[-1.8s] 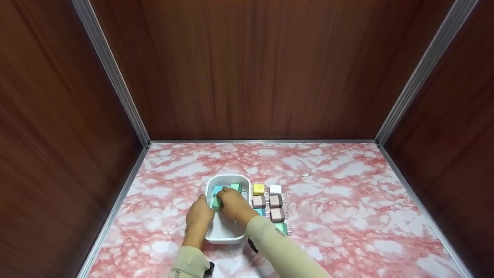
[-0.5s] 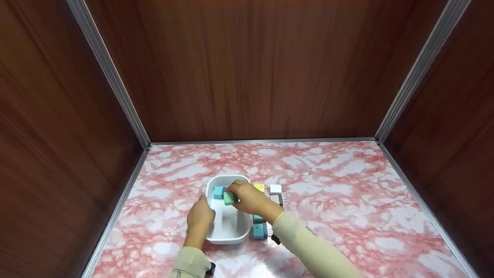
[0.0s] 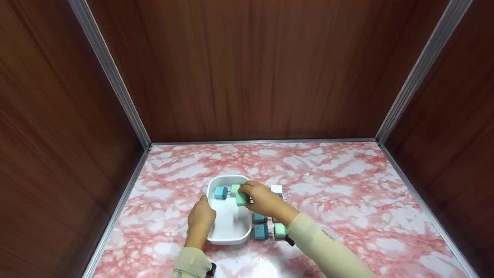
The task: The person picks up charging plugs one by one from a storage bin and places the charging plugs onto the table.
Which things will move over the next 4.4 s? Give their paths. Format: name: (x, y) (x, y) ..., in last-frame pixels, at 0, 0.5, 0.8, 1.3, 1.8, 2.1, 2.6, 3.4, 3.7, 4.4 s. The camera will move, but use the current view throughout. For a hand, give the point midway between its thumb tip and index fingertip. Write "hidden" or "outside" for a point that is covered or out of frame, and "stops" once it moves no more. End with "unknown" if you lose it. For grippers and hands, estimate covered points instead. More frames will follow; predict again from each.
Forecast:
green charging plug: (242, 199) (256, 194) (261, 191) (271, 185) (280, 184) (284, 183) (289, 185) (293, 189) stops
right hand: (245, 195) (258, 192) (264, 188) (274, 183) (284, 182) (288, 181) (293, 181) (297, 186) stops

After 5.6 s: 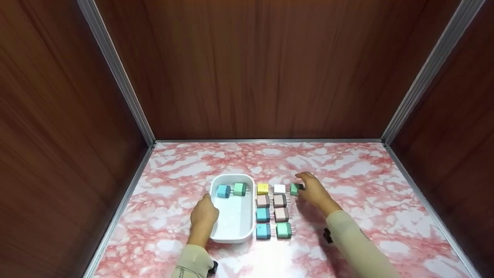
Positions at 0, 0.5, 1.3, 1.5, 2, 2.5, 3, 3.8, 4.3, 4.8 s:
right hand: (300, 180) (287, 183) (267, 181) (261, 181) (253, 182) (245, 186) stops

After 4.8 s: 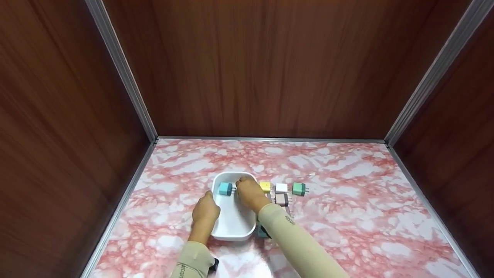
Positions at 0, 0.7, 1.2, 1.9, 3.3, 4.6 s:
light green charging plug: hidden (236, 192) (238, 191) (243, 191) (263, 191) (283, 193)
right hand: (244, 187) (243, 187) (241, 184) (247, 184) (267, 185) (288, 187)

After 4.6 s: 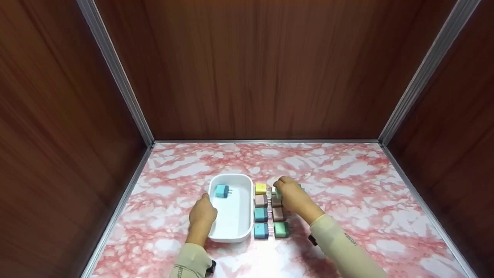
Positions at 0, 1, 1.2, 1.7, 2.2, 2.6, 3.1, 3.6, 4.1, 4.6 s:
light green charging plug: (278, 194) (287, 197) (290, 199) (293, 201) stops
right hand: (283, 187) (292, 194) (294, 194) (295, 195) (294, 196) (295, 197) (294, 199) (294, 198) (294, 196) (292, 191)

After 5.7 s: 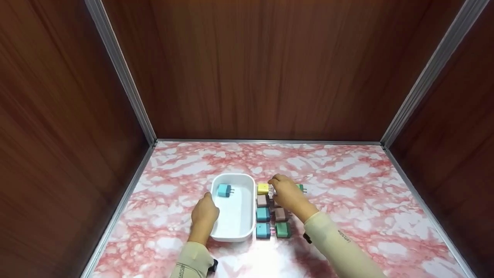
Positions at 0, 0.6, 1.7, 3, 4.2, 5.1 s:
right hand: (276, 186) (264, 186) (244, 190) (233, 185) (234, 192) (233, 193)

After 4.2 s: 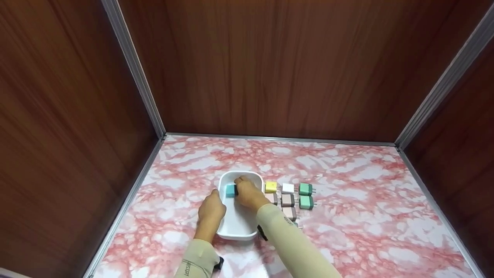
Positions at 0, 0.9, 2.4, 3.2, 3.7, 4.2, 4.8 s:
blue charging plug: (232, 190) (232, 191) (245, 198) (255, 198) (264, 198) (271, 199) (281, 200)
right hand: (241, 189) (241, 190) (252, 195) (260, 195) (270, 196) (277, 196) (286, 198)

